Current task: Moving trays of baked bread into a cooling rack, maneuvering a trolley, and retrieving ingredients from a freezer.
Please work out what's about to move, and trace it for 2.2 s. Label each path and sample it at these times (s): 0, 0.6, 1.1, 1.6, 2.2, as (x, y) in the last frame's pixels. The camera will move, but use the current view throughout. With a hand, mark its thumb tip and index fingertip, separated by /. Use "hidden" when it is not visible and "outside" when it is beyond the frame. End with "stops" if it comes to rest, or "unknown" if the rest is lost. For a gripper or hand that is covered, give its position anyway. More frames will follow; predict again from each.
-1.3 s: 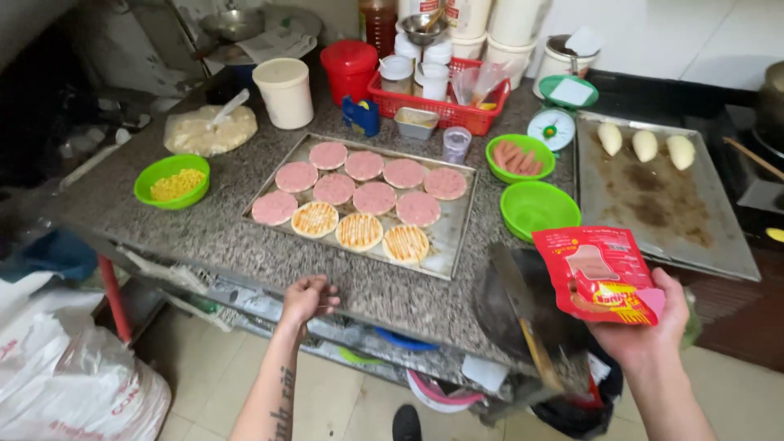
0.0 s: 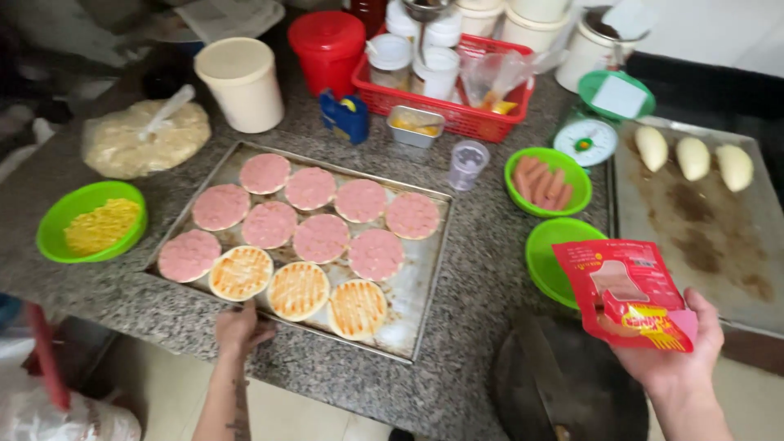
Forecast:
red sausage packet: (625, 294) outside (781, 381) (718, 350) (673, 330)
round dark cutting board: (570, 386) (567, 397) (534, 379) (499, 372) (509, 371)
left hand: (251, 301)/(251, 322) (630, 411)/(615, 384) outside/(629, 407) (593, 433)/(586, 400) (541, 285)/(539, 282)
right hand: (690, 293)/(658, 276) outside outside outside/(743, 336) (728, 338)/(694, 321)

